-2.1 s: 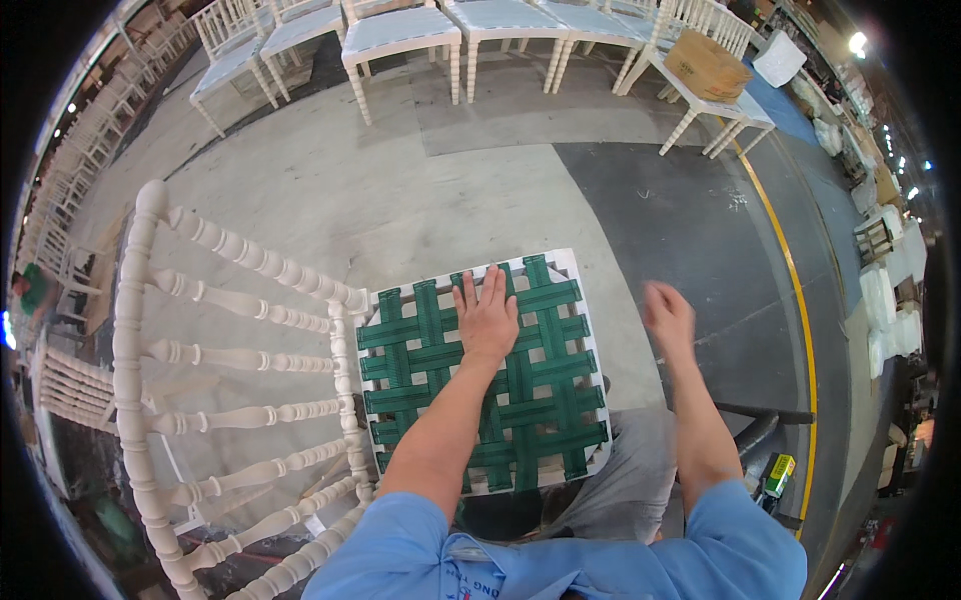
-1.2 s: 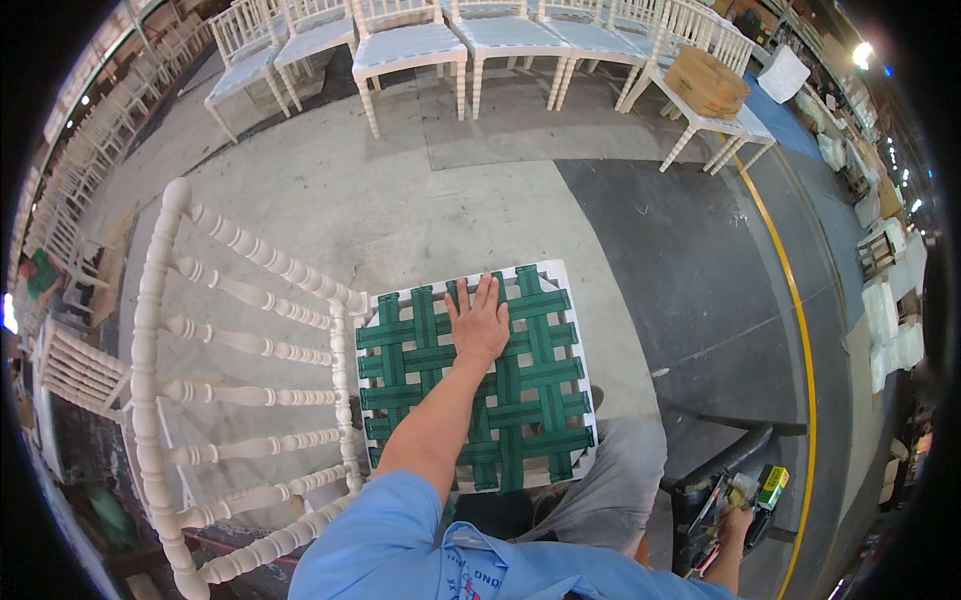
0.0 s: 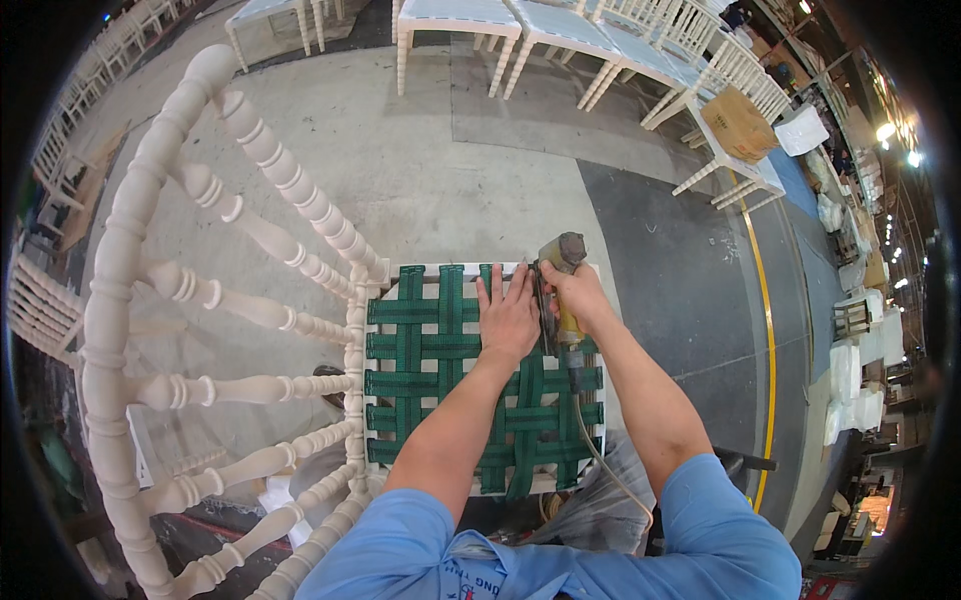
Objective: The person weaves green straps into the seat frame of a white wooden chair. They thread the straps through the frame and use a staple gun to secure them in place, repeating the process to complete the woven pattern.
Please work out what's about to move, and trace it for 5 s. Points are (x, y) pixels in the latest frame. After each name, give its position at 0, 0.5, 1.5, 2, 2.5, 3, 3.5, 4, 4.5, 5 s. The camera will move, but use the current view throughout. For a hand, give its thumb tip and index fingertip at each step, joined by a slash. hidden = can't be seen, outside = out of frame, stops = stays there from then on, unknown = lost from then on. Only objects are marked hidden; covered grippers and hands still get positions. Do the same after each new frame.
yellow pneumatic staple gun: (563, 289) (553, 290) (602, 311) (732, 518) (686, 516) (688, 538) stops
green webbing strap: (524, 450) (524, 450) (524, 450) (524, 450) (490, 463) (507, 446) (525, 478) (513, 454) (511, 460) (511, 478)
left hand: (534, 299)/(528, 268) (526, 295)/(522, 281) (523, 291)/(519, 283) (507, 464)/(511, 467) (498, 445)/(484, 441) (512, 439)/(503, 429) (524, 490)/(526, 491) (503, 474)/(503, 479) (505, 443)/(519, 446) (485, 424)/(498, 418)
right hand: (541, 264)/(547, 272) (531, 267)/(538, 275) (582, 286)/(585, 293) (741, 492)/(734, 491) (709, 492)/(693, 494) (732, 500)/(728, 492) (519, 472)/(525, 473) (511, 478)/(514, 474) (498, 470)/(499, 470) (500, 458)/(502, 460)

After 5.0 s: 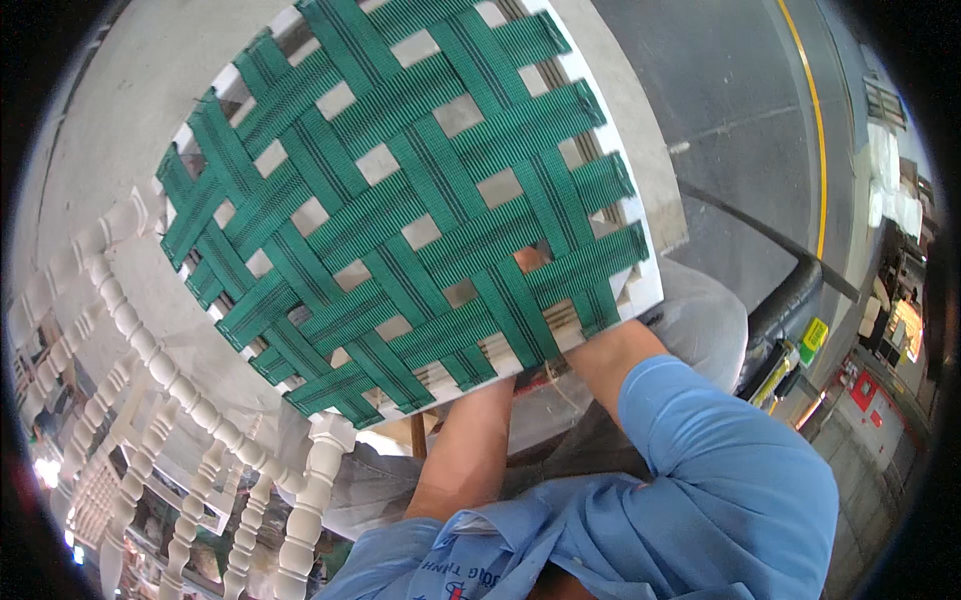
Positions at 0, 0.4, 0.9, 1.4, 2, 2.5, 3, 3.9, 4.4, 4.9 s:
yellow pneumatic staple gun: (770, 375) (770, 375) (779, 378) (781, 367) (657, 410) (615, 400) (594, 419) (658, 463) (617, 454) (586, 497)
green webbing strap: (532, 342) (526, 313) (500, 282) (512, 288) (545, 279) (544, 277) (545, 266) (510, 425) (509, 384) (502, 387)
left hand: (462, 284)/(481, 265) (484, 272)/(506, 259) (501, 230)/(524, 227) (498, 229)/(522, 222) (519, 225)/(544, 218) (518, 225)/(544, 219) (514, 226)/(541, 222) (528, 349)/(543, 341) (520, 287)/(540, 291) (519, 286)/(539, 292)
right hand: (517, 291)/(522, 289) (540, 332)/(548, 329) (792, 380)/(788, 378) (777, 369)/(785, 353) (627, 425)/(629, 384) (580, 394)/(594, 364) (561, 406)/(573, 372) (621, 410)/(617, 375) (582, 388)/(588, 355) (560, 411)/(553, 362)

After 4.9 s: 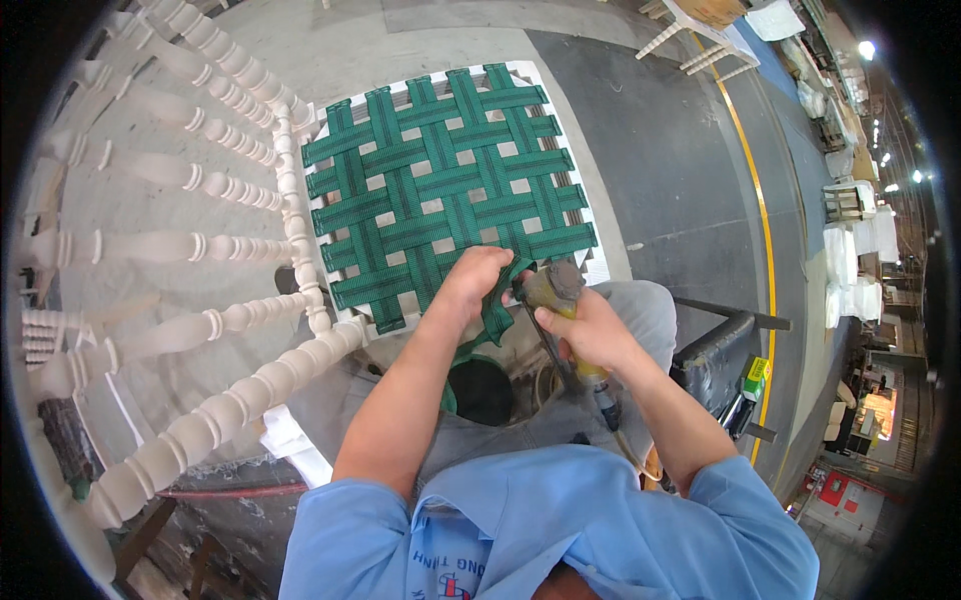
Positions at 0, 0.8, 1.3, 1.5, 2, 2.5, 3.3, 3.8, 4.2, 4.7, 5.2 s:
white wooden chair with green woven seat: (393, 207) (393, 207) (393, 207) (393, 207) (393, 207) (393, 207) (393, 207) (414, 179) (390, 197) (395, 204) (395, 204)
yellow pneumatic staple gun: (563, 318) (736, 410) stops
red-handled scissors: (705, 444) (705, 444) (710, 431) (709, 448) (668, 333) (587, 298) (739, 440) (759, 437) (759, 437) hidden hidden
green webbing strap: (497, 307) (489, 331) (489, 342) (506, 346) (503, 324) (495, 333) (570, 269) (433, 312) (383, 309) (410, 407) (430, 350)
left hand: (514, 252)/(524, 263) (512, 291)/(513, 280) (496, 330)/(494, 324) (509, 315)/(513, 309) (513, 272)/(522, 273) (502, 291)/(513, 285) (565, 287)/(554, 240) (430, 313)/(440, 309) (381, 313)/(394, 304) (368, 355)/(350, 296) (434, 314)/(294, 236)
right hand: (538, 312)/(532, 291) (741, 380)/(726, 383) (691, 437)/(713, 421) (693, 456)/(702, 440) (644, 350)/(652, 312) (571, 294)/(558, 270) (715, 439)/(727, 432) (599, 190)/(606, 195) (563, 229)/(555, 239) (476, 405)/(439, 318) (470, 401)/(456, 393)

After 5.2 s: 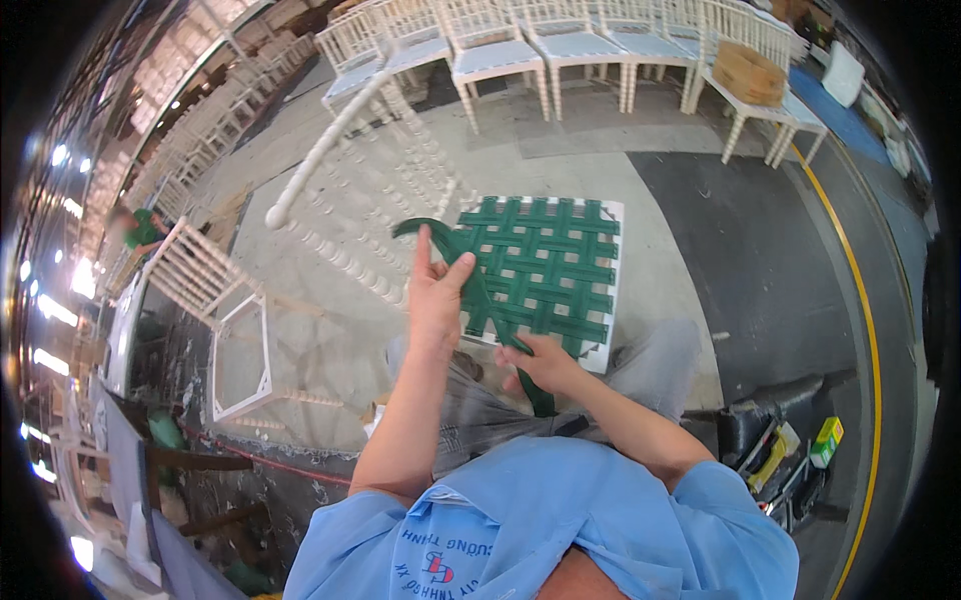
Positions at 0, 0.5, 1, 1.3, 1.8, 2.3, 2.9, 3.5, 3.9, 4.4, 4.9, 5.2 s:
green webbing strap: (480, 297) (528, 344) (506, 321) (518, 305) (532, 297) (564, 293) (535, 271) (545, 261) (520, 259) (546, 257) (512, 246) (506, 238)
left hand: (472, 253)/(432, 229) (500, 342)/(511, 363) (478, 276)/(495, 276) (479, 261)/(482, 270) (484, 254)/(479, 253) (525, 264)/(521, 266) (528, 259)/(526, 262) (531, 261)/(534, 265) (486, 163)/(486, 170) (527, 252)/(528, 270) (508, 259)/(508, 261) (506, 255)/(507, 251)
right hand: (504, 352)/(500, 354) (526, 351)/(522, 351) (544, 361)/(542, 363) (570, 353)/(567, 351) (590, 344)/(586, 346) (609, 304)/(617, 291) (543, 249)/(527, 256) (548, 244)/(535, 255) (613, 302)/(615, 293) (552, 259)/(534, 249) (527, 264)/(532, 259) (524, 248)/(521, 234)

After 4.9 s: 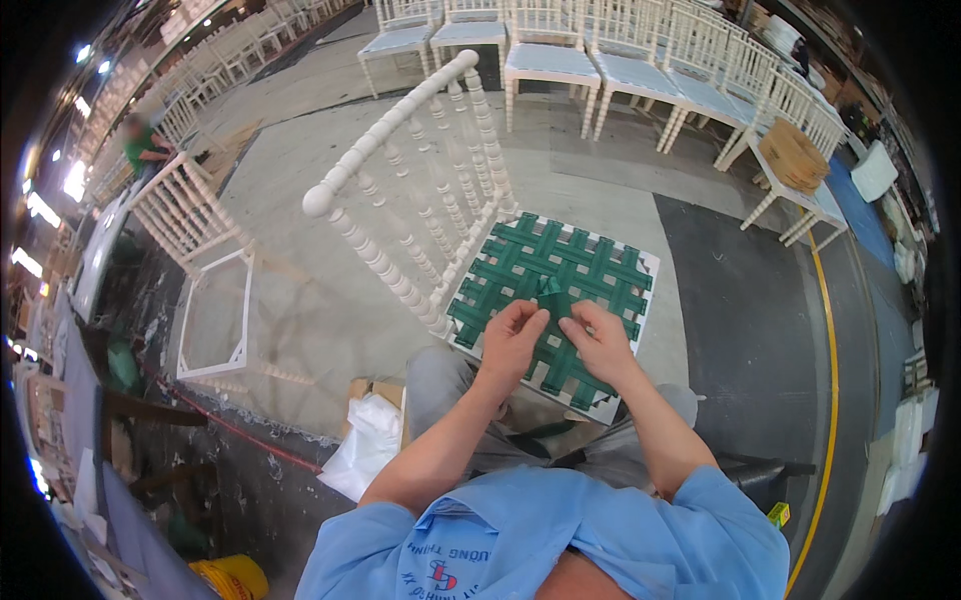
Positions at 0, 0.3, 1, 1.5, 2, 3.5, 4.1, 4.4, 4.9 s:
yellow pneumatic staple gun: hidden hidden hidden hidden hidden (743, 503) (544, 143) (499, 152) (494, 161)
green webbing strap: (553, 300) (552, 294) (553, 293) (555, 312) (540, 279) (531, 255) (537, 251) stops
left hand: (546, 314)/(545, 314) (546, 310)/(548, 306) (544, 307)/(543, 292) (536, 331)/(541, 327) (520, 254)/(513, 231) (510, 215)/(502, 200) stops
right hand: (564, 323)/(568, 317) (570, 312)/(570, 296) (568, 300)/(567, 290) (538, 276)/(539, 277) (513, 230)/(516, 230) (731, 508)/(742, 502) (572, 183)/(580, 188) (506, 173)/(514, 181) (504, 182)/(513, 189)

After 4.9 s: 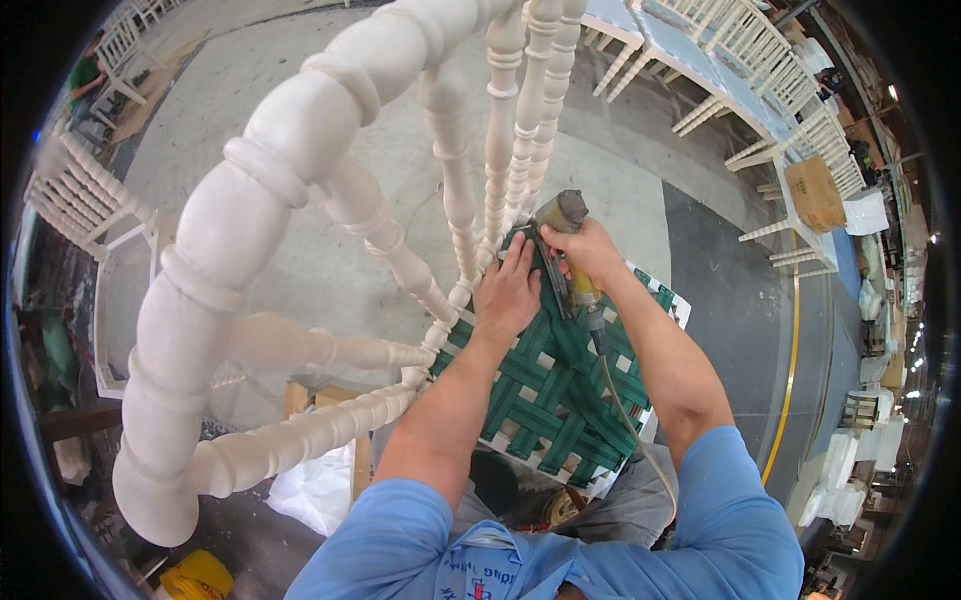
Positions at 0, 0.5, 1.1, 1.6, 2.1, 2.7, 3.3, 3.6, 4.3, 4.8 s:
white wooden chair with green woven seat: (515, 348) (515, 348) (515, 348) (515, 348) (515, 348) (515, 348) (515, 348) (515, 348) (541, 319) (524, 327)
yellow pneumatic staple gun: (569, 252) (558, 254) (567, 255) (580, 254) (730, 394) (665, 503) (674, 502) (686, 499) (679, 564) (680, 570)
left hand: (537, 275)/(529, 243) (535, 274)/(533, 268) (533, 274)/(532, 270) (532, 271)/(533, 267) (527, 259)/(522, 248) (665, 535)/(669, 522) (662, 552)/(673, 511) (685, 511)/(681, 494) (515, 414)/(505, 421) (511, 397)/(514, 394)
right hand: (543, 229)/(552, 240) (530, 233)/(540, 243) (538, 236)/(549, 245) (553, 229)/(560, 233) (732, 368)/(719, 360) (701, 466)/(657, 468) (711, 468)/(670, 468) (703, 497)/(677, 466) (698, 554)/(695, 549) (691, 481)/(697, 471)

